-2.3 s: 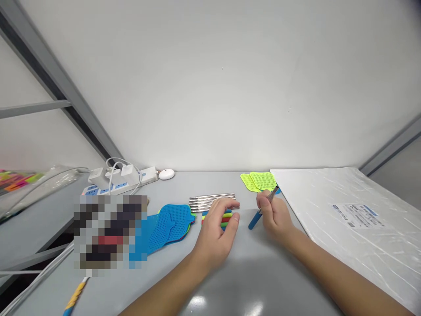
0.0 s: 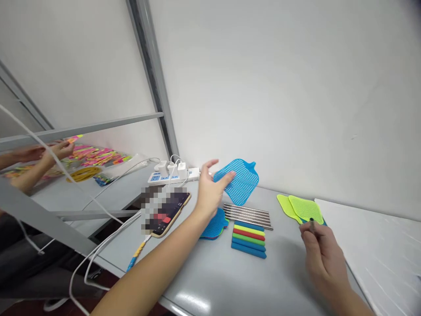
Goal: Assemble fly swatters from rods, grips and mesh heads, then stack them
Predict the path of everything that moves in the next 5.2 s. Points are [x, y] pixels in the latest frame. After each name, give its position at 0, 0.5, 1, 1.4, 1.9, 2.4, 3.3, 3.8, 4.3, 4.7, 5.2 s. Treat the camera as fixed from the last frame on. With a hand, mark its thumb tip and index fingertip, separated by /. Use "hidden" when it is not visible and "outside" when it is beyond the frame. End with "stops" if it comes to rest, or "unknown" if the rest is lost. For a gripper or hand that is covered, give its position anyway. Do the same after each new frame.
telescopic steel rod with blue grip: [312, 228] [298, 232] [298, 237] [297, 237] [297, 238] [297, 236] [306, 247] [289, 224] [282, 228] [285, 238] [289, 250]
blue mesh swatter head: [237, 181] [245, 207] [245, 208] [244, 206] [244, 206] [244, 206] [253, 215] [239, 195] [237, 187] [241, 186] [250, 192]
left hand: [232, 175]/[221, 163] [242, 185]/[242, 184] [244, 186]/[243, 186] [244, 186]/[243, 185] [244, 186]/[243, 187] [245, 187]/[244, 187] [253, 195]/[252, 197] [235, 178]/[233, 177] [246, 192]/[252, 194] [253, 199]/[258, 203] [265, 207]/[270, 214]
right hand: [304, 234]/[298, 226] [288, 230]/[280, 219] [286, 233]/[277, 221] [285, 232]/[278, 220] [285, 233]/[277, 221] [287, 230]/[279, 221] [282, 236]/[281, 239] [290, 228]/[289, 227] [284, 233]/[280, 221] [279, 232]/[276, 247] [282, 233]/[276, 245]

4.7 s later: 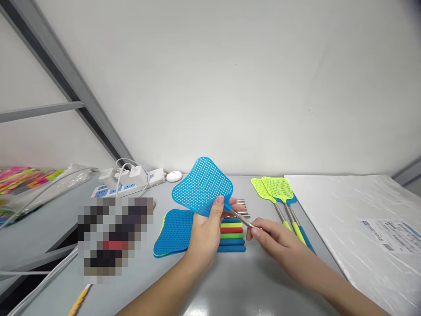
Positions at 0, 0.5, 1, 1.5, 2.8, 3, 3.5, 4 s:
telescopic steel rod with blue grip: [259, 233] [264, 246] [278, 252] [270, 250] [269, 237] [266, 235] [259, 231] [240, 223]
blue mesh swatter head: [203, 186] [216, 191] [222, 196] [218, 189] [211, 194] [210, 196] [209, 194] [174, 174]
left hand: [220, 198]/[228, 200] [235, 204]/[243, 209] [248, 217]/[259, 218] [244, 212]/[252, 218] [229, 202]/[237, 203] [229, 204]/[240, 206] [238, 212]/[253, 217] [194, 185]/[209, 193]
right hand: [253, 229]/[252, 244] [255, 229]/[252, 244] [256, 225]/[256, 244] [249, 230]/[253, 247] [259, 231]/[262, 241] [259, 233]/[261, 244] [252, 235]/[250, 236] [248, 238]/[258, 240]

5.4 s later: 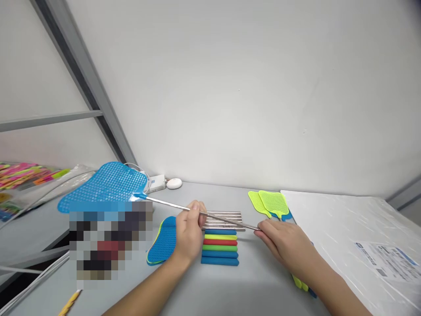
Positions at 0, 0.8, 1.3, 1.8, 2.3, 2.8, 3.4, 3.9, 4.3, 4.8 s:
telescopic steel rod with blue grip: [227, 221] [209, 208] [196, 229] [199, 230] [198, 224] [213, 237] [232, 253] [224, 225] [206, 219] [230, 220]
blue mesh swatter head: [105, 189] [68, 174] [31, 199] [6, 216] outside outside outside outside [17, 167] [56, 185]
left hand: [201, 204]/[201, 225] [180, 188]/[181, 210] [237, 224]/[231, 251] [233, 219]/[225, 243] [223, 210]/[220, 235] [231, 221]/[232, 251] [211, 235]/[212, 269] [209, 205]/[206, 231] [222, 204]/[221, 230] [203, 202]/[205, 222]
right hand: [258, 232]/[264, 239] [265, 222]/[274, 231] [245, 240]/[248, 240] [250, 235]/[260, 241] [267, 230]/[278, 238] [270, 259]/[278, 265] [331, 287]/[337, 289] [343, 266]/[351, 269] [315, 248]/[329, 256] [316, 241]/[329, 245]

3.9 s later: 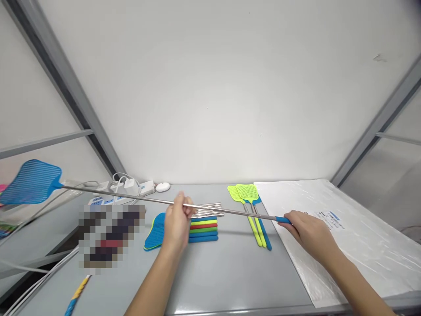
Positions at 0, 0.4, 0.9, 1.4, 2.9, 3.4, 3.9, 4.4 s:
telescopic steel rod with blue grip: [201, 208] [188, 206] [208, 206] [196, 216] [229, 232] [241, 226] [244, 223] [241, 221]
blue mesh swatter head: [32, 183] [49, 178] [70, 192] [78, 191] [194, 190] [223, 189] [229, 190] [227, 193]
left hand: [187, 193]/[187, 212] [199, 193]/[198, 211] [186, 195]/[188, 209] [138, 197]/[150, 206] [205, 200]/[218, 210] [230, 195]/[236, 203] [230, 208]/[224, 196] [240, 224]/[245, 220]
right hand: [282, 224]/[289, 226] [268, 217]/[278, 222] [269, 212]/[278, 215] [261, 231]/[268, 231] [226, 222]/[230, 243] [243, 231]/[241, 223] [245, 228]/[244, 229] [246, 226]/[242, 226]

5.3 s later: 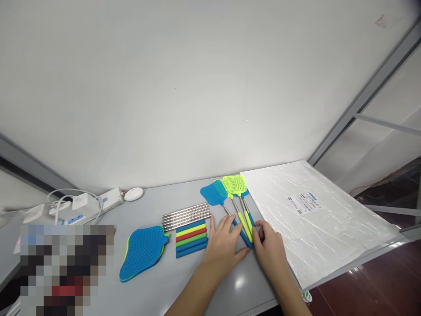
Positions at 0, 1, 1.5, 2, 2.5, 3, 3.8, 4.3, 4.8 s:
telescopic steel rod: [185, 209] [185, 209] [185, 209] [186, 214] [189, 203] [274, 262] [264, 251] [228, 243] [194, 257]
blue handle grip: [191, 251] [191, 251] [191, 251] [191, 251] [191, 251] [191, 260] [187, 274] [194, 279] [191, 275]
left hand: [248, 250]/[245, 230] [238, 257]/[231, 237] [176, 286]/[178, 274] [179, 280]/[181, 267] [175, 282]/[179, 273] [173, 279]/[179, 268] [188, 281]/[188, 267] [198, 281]/[202, 269] [193, 280]/[199, 268]
right hand: [254, 228]/[254, 226] [250, 240]/[252, 233] [189, 216]/[191, 214] [179, 213]/[181, 215] [186, 203]/[185, 203] [272, 261]/[272, 257] [264, 255]/[265, 249] [227, 246]/[225, 243] [191, 268]/[188, 268]

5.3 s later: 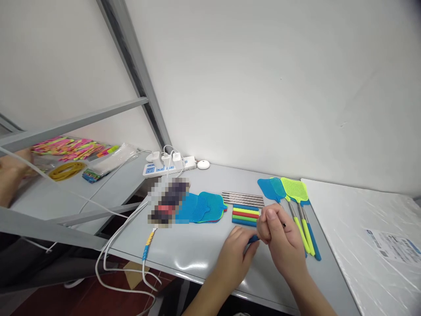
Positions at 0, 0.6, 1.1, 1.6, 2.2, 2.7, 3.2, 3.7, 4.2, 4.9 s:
telescopic steel rod: [271, 232] [254, 231] [254, 227] [251, 230] [258, 232] [287, 231] [274, 232] [258, 243] [250, 247] [187, 233]
blue handle grip: [252, 240] [244, 249] [245, 247] [242, 248] [244, 245] [261, 232] [256, 234] [239, 237] [235, 245] [181, 250]
left hand: [257, 243]/[262, 242] [255, 245]/[260, 239] [254, 243]/[258, 240] [252, 242]/[257, 232] [253, 242]/[260, 235] [250, 236]/[252, 233] [236, 233]/[231, 248] [225, 214]/[229, 228] [229, 213]/[239, 239] [183, 249]/[186, 260]
right hand: [267, 213]/[261, 224] [243, 221]/[242, 233] [243, 218]/[241, 230] [241, 218]/[240, 230] [249, 218]/[245, 228] [318, 210]/[307, 218] [303, 211]/[289, 220] [263, 250]/[269, 261] [253, 251]/[260, 260] [193, 220]/[190, 202]

